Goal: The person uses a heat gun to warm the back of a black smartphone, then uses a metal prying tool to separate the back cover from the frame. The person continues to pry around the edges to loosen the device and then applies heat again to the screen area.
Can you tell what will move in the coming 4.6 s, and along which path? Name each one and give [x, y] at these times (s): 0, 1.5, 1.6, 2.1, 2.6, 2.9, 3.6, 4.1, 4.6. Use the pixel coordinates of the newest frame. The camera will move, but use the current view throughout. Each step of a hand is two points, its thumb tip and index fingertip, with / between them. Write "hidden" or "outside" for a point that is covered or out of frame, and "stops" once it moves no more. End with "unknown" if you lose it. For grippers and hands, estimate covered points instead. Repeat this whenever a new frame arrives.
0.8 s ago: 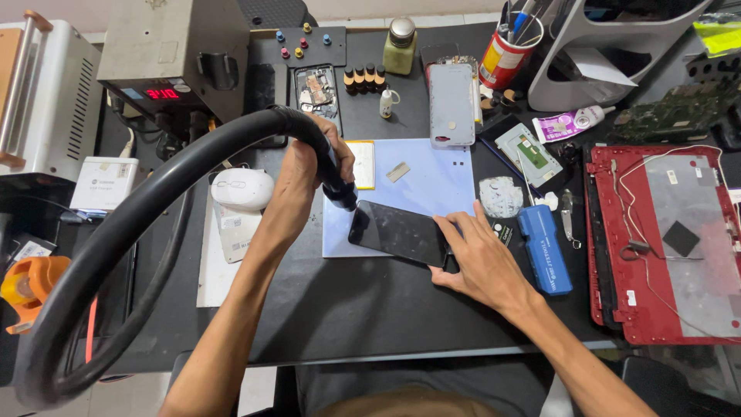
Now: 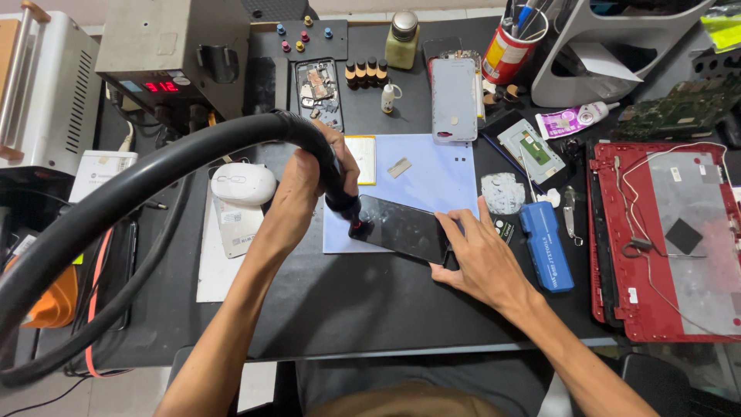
black heat gun with hose: [331, 174] [362, 178] [360, 175] [330, 174] [335, 183] [341, 184] [353, 194] [353, 195] [348, 190]
left hand: [297, 155]/[339, 156] [333, 170]/[371, 160] [327, 170]/[367, 159] [294, 154]/[337, 152] [302, 156]/[346, 162] [307, 156]/[351, 166] [316, 166]/[361, 175] [316, 171]/[363, 178] [317, 175]/[358, 174]

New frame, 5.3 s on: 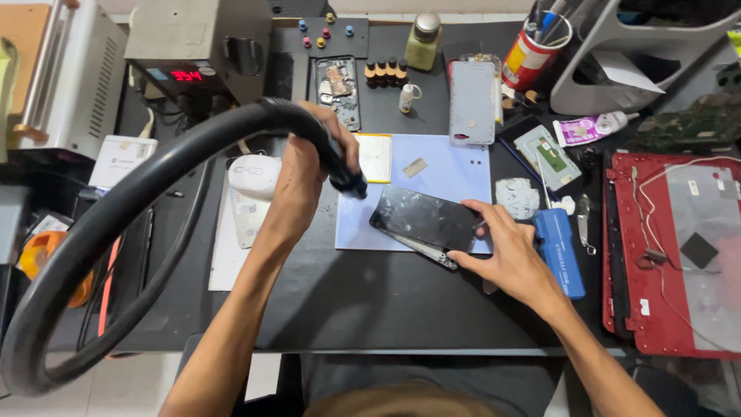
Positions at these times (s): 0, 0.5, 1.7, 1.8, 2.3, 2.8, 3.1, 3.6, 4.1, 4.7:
black heat gun with hose: [332, 158] [196, 41] [249, 55] stops
left hand: [298, 139]/[336, 133] [202, 75]/[177, 35] [240, 128]/[269, 103] [232, 136]/[276, 106] [287, 130]/[326, 126] [264, 273]/[264, 225] [254, 261]/[264, 233] [253, 272]/[258, 240] [348, 264]/[332, 245] [417, 250]/[424, 251]
right hand: [453, 260]/[467, 205] [453, 258]/[466, 205] [451, 259]/[466, 207] [451, 259]/[467, 206] [451, 260]/[467, 206] [448, 257]/[465, 205] [449, 257]/[467, 205] [453, 258]/[472, 206] [446, 262]/[465, 209] [451, 264]/[467, 224]

